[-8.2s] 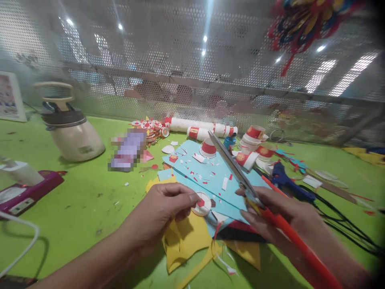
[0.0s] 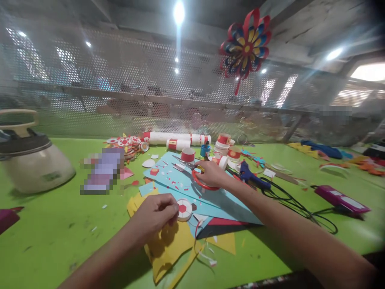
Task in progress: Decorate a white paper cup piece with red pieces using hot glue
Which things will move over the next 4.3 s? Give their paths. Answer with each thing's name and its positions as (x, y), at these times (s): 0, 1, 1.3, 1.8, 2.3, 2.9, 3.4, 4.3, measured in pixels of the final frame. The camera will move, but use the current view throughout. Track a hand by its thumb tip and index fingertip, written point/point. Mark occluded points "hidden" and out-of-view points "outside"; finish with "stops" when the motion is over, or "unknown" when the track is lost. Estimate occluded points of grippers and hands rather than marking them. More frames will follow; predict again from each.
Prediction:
blue hot glue gun: (250, 176) (250, 176) (250, 176) (250, 176) (250, 176) (250, 176) (250, 176) (255, 170)
left hand: (181, 209)/(176, 219) (182, 202)/(177, 212) (183, 203)/(178, 215) (187, 208)/(182, 219) (185, 211)/(186, 208) (184, 207)/(181, 206) (181, 194)/(178, 192) (175, 196)/(172, 194)

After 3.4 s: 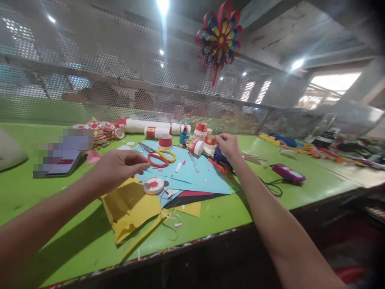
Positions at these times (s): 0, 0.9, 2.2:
blue hot glue gun: (220, 155) (224, 151) (184, 156)
right hand: (213, 138)/(215, 135) (223, 153)/(224, 149) (194, 163)/(194, 174)

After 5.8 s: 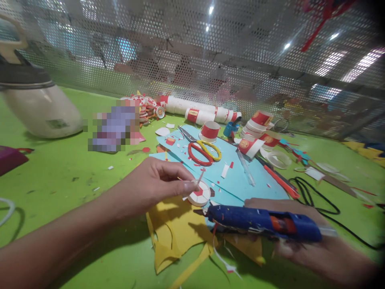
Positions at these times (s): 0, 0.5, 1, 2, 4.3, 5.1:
blue hot glue gun: (265, 222) (265, 187) (264, 187) (240, 194) (239, 200) (268, 177)
short red and white paper strip: (200, 177) (190, 232) outside stops
left hand: (199, 186)/(199, 193) (184, 236)/(183, 248) (178, 239)/(185, 263) (182, 196)/(189, 204) (184, 201)/(188, 211) unknown
right hand: (265, 249)/(249, 237) (262, 205)/(256, 208) (260, 203)/(257, 211) (240, 209)/(230, 216) (238, 213)/(236, 224) (260, 189)/(260, 184)

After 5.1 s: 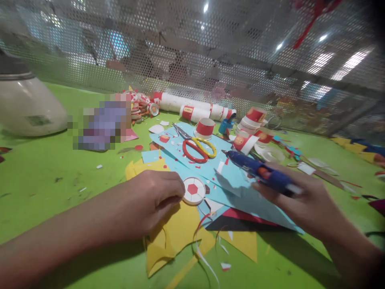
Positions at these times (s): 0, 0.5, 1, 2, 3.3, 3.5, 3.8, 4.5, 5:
blue hot glue gun: (262, 172) (242, 176) (246, 181) stops
small red paper piece: hidden hidden hidden (199, 203) (190, 189) stops
right hand: (254, 184)/(255, 179) (251, 185)/(241, 175) (229, 198)/(229, 209) (199, 201)/(205, 210) (195, 191)/(194, 204) (194, 192)/(195, 203) (194, 192)/(194, 202) (191, 193)/(192, 201) (197, 191)/(193, 198)

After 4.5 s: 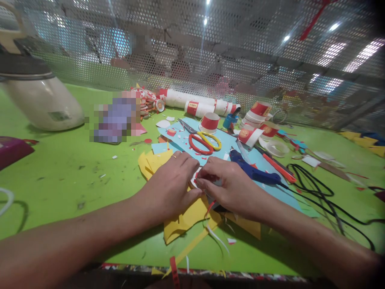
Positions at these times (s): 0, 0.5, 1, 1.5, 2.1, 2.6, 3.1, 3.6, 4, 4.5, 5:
left hand: (198, 185)/(198, 177) (201, 189)/(198, 178) (202, 187)/(197, 180) (199, 186)/(197, 180) (199, 186)/(197, 180) (197, 189)/(201, 187) (195, 190)/(209, 170) (198, 190)/(213, 160) (192, 192)/(211, 161) (194, 191)/(211, 161) (193, 190)/(207, 164)
right hand: (200, 180)/(200, 186) (205, 177)/(202, 184) (205, 181)/(199, 189) (204, 183)/(196, 191) (205, 182)/(197, 185) (203, 189)/(201, 192) (200, 190)/(199, 194) (201, 189)/(200, 194) (199, 190)/(200, 193) (200, 189)/(201, 193) (198, 191)/(195, 194)

